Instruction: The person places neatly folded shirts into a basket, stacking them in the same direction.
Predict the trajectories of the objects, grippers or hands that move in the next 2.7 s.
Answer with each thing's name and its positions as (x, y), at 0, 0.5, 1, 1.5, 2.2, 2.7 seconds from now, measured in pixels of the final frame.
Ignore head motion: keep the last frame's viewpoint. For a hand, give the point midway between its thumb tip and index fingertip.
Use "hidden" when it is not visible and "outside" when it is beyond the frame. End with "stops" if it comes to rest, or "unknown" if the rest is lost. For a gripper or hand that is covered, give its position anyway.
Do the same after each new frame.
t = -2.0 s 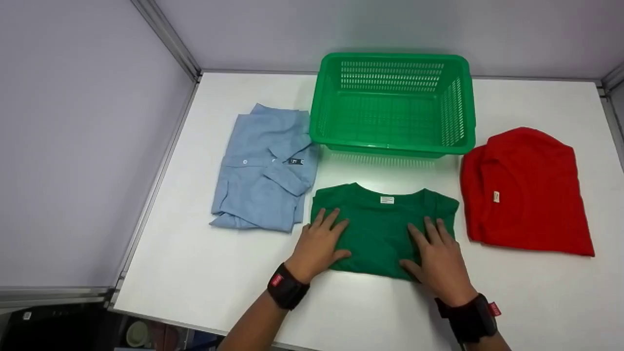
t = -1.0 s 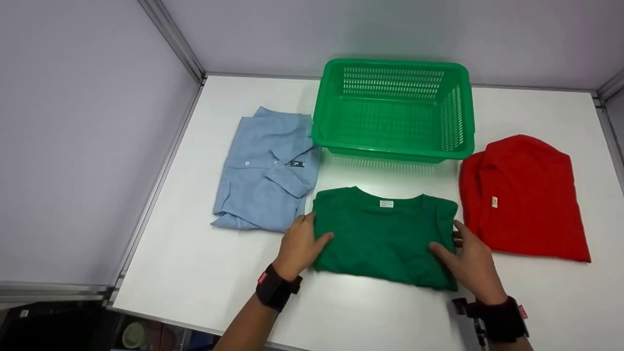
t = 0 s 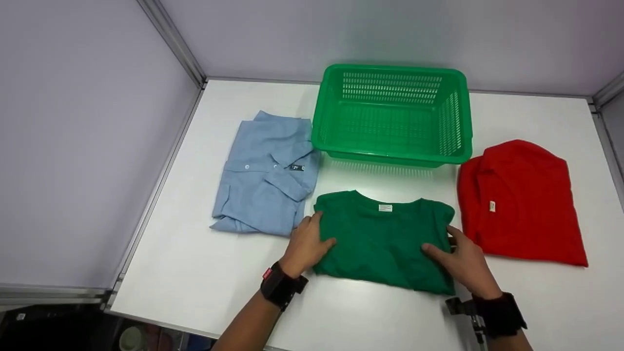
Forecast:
folded green T-shirt: (384, 242) (384, 242) (383, 245) (385, 242) (391, 219) (394, 191)
left hand: (329, 222) (330, 223) (333, 222) (329, 217) (328, 195) (330, 168)
right hand: (433, 232) (428, 232) (425, 235) (437, 231) (450, 210) (457, 181)

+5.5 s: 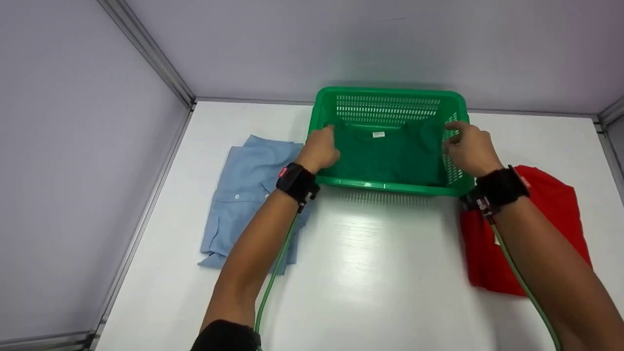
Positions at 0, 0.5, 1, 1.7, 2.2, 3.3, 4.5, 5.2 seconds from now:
folded red T-shirt: (527, 232) (527, 232) (527, 232) (531, 235) (528, 242) (511, 270) (466, 283) (439, 283)
left hand: (335, 135) (351, 143) (356, 164) (367, 176) (374, 183) (413, 208) (447, 268) (424, 270)
right hand: (445, 134) (462, 141) (479, 166) (527, 237) (521, 247) (508, 268) (460, 279) (437, 278)

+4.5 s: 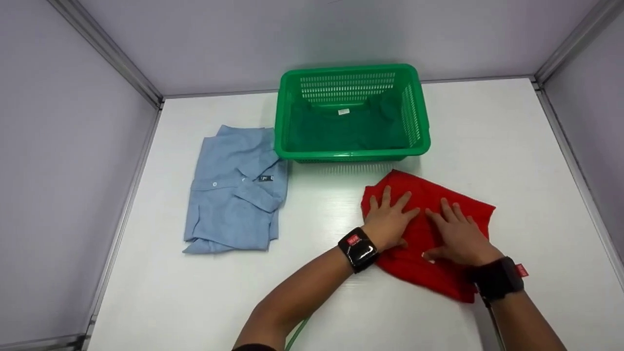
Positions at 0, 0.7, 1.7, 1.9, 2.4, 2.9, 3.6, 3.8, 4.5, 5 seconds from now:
folded red T-shirt: (429, 234) (407, 237) (374, 231) (367, 229) (358, 223) (355, 219) stops
left hand: (413, 224) (393, 229) unknown
right hand: (425, 232) (405, 233) (374, 226) (367, 224) (357, 219) unknown

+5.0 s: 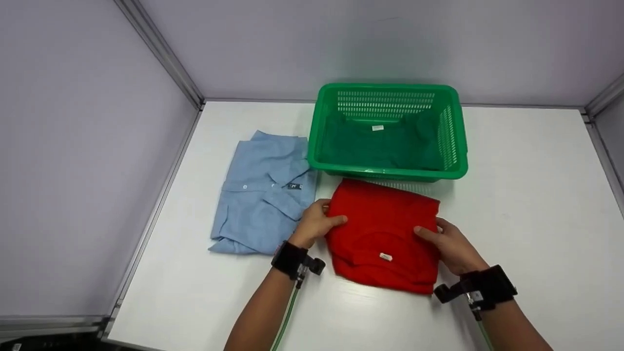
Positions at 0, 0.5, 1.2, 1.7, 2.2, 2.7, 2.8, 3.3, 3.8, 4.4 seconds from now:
folded red T-shirt: (383, 236) (386, 235) (387, 237) (389, 239) (390, 247) (392, 245) (394, 242) (398, 217) (398, 186) (398, 161)
left hand: (340, 208) (349, 208) (352, 210) (351, 213) (351, 220) (351, 218) (352, 215) (354, 189) (353, 156) (353, 131)
right hand: (419, 220) (414, 223) (416, 223) (417, 225) (422, 228) (426, 228) (429, 225) (434, 204) (434, 172) (432, 146)

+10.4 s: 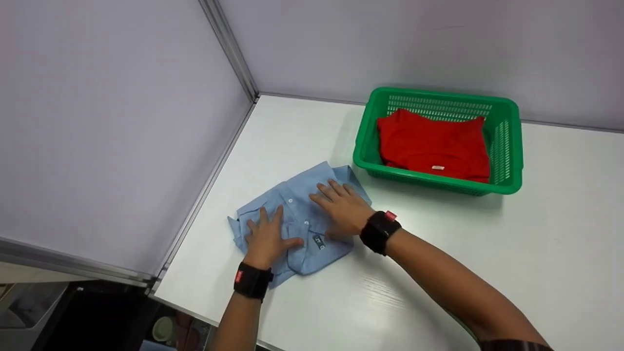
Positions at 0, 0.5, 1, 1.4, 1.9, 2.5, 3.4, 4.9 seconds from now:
folded light blue collared shirt: (297, 221) (297, 220) (298, 222) (298, 225) (296, 228) (301, 231) (323, 235) (365, 242)
right hand: (318, 214) (315, 218) (312, 221) (308, 227) (304, 231) (308, 235) (332, 240) (375, 247)

